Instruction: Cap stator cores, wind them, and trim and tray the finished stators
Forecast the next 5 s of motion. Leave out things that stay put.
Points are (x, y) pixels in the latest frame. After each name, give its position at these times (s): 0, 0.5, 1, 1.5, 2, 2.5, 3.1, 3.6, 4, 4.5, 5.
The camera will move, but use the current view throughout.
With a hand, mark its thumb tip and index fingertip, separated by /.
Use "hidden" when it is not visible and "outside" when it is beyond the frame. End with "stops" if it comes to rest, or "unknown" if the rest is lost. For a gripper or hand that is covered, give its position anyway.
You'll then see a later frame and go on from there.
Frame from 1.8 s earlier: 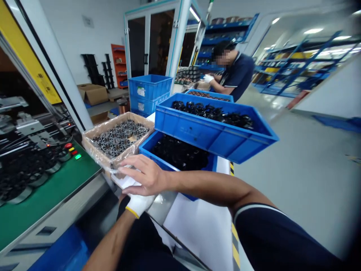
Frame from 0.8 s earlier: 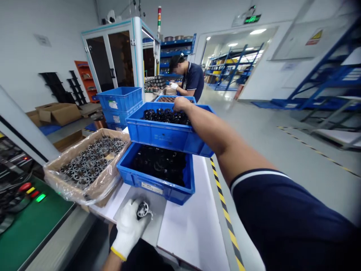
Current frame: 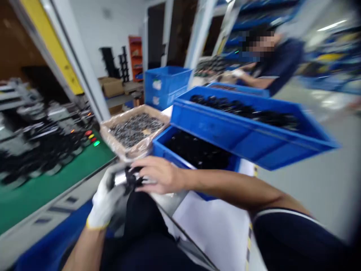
silver stator core: (120, 179) (131, 176) (131, 178) (128, 178) (135, 176) (133, 175) (137, 180) (138, 179) (138, 179) (139, 179) (141, 175)
black plastic end cap: (134, 178) (140, 176) (139, 177) (136, 175) (142, 176) (140, 178) (144, 179) (142, 176) (140, 173) (137, 170) (140, 167)
left hand: (126, 183)/(124, 168) (150, 193)/(138, 159) (147, 185)/(139, 164) (143, 184)/(132, 160) (148, 186)/(138, 163) (145, 187)/(134, 160) (147, 188)/(139, 165) unknown
right hand: (137, 190)/(136, 176) (142, 180)/(137, 170) (142, 181)/(133, 172) (140, 183)/(130, 168) (143, 175)/(138, 175) (143, 175)/(142, 173) (143, 176)/(145, 174) (147, 173)/(142, 165) (146, 171)/(138, 162) (144, 178)/(141, 167) (145, 175)/(140, 166)

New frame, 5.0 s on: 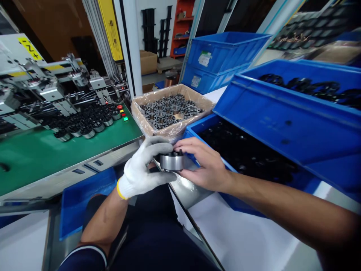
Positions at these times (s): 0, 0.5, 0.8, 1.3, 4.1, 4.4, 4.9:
left hand: (177, 179)/(174, 148) (175, 177)/(168, 141) (174, 178)/(168, 144) (176, 175)/(169, 150) (174, 121)/(170, 114) (169, 116)/(166, 109) (169, 114)/(165, 108)
right hand: (175, 164)/(174, 152) (174, 165)/(172, 152) (177, 162)/(170, 150) (173, 162)/(164, 148) unknown

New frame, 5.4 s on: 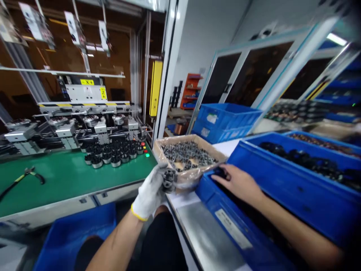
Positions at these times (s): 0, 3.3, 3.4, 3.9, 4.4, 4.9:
silver stator core: (169, 180) (188, 199) (178, 195) (185, 200) (183, 201) (177, 202)
black plastic end cap: (220, 173) (199, 192) (193, 199) (198, 203) (196, 206) (190, 209)
left hand: (161, 172)/(166, 165) (196, 215)/(188, 187) (190, 207)/(181, 181) (207, 222)/(190, 180) (201, 221)/(188, 181) (194, 216)/(181, 185)
right hand: (212, 176)/(215, 170) (205, 194)/(195, 185) (200, 195)/(192, 188) (204, 212)/(200, 198) (195, 216)/(197, 196) (196, 220)/(190, 203)

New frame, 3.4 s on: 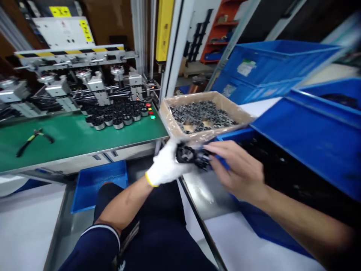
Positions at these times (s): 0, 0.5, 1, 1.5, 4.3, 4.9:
silver stator core: (184, 154) (192, 159) (190, 161) (183, 162) (206, 165) (201, 173)
black plastic end cap: (202, 159) (208, 163) (205, 166) (197, 168) hidden (200, 183)
black plastic end cap: hidden hidden hidden hidden (227, 173) (203, 164)
left hand: (197, 166)/(189, 140) (216, 181)/(201, 139) (209, 180)/(199, 140) (200, 174)/(190, 145) (213, 158)/(206, 151) (219, 197)/(207, 160)
right hand: (212, 155)/(204, 147) (215, 172)/(213, 158) (202, 175)/(210, 156) (203, 179)/(198, 162) (213, 167)/(211, 149) (205, 178)/(208, 164)

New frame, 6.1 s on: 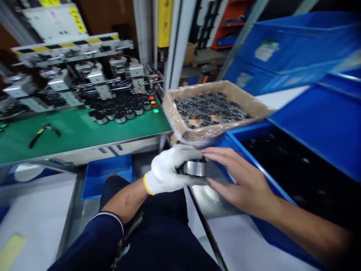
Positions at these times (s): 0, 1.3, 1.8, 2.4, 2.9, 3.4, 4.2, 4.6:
left hand: (206, 182)/(200, 155) (37, 141)/(35, 140) (29, 141)/(33, 144) (30, 142)/(18, 143) (25, 142)/(11, 148) (20, 142)/(9, 148) (17, 144)/(8, 151) (17, 144)/(9, 152)
right hand: (203, 171)/(200, 156) (158, 156)/(154, 155) (58, 143)/(56, 132) (52, 139)/(59, 129) (63, 142)/(67, 133) (67, 130)/(67, 124) (65, 133)/(67, 128) (57, 149)/(53, 130)

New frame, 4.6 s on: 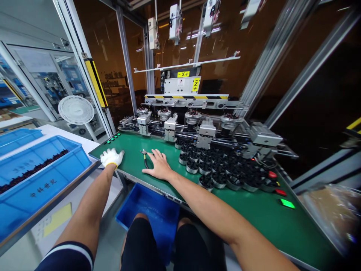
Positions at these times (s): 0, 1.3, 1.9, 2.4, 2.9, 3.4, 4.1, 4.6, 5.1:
black and yellow cutting pliers: (146, 157) (146, 157) (146, 157) (148, 154) (151, 149) (146, 95) (151, 100) (149, 100) (147, 100)
left hand: (123, 151)/(115, 152) (131, 156)/(125, 150) (146, 170)/(147, 152) (138, 170)/(141, 158) (135, 164)/(135, 155) (135, 165)/(135, 156) stops
right hand: (142, 171)/(147, 153) (149, 166)/(153, 156) (154, 170)/(154, 159) (151, 166)/(152, 162) (151, 159)/(150, 163) (147, 98)/(147, 103) (150, 103)/(155, 107) unknown

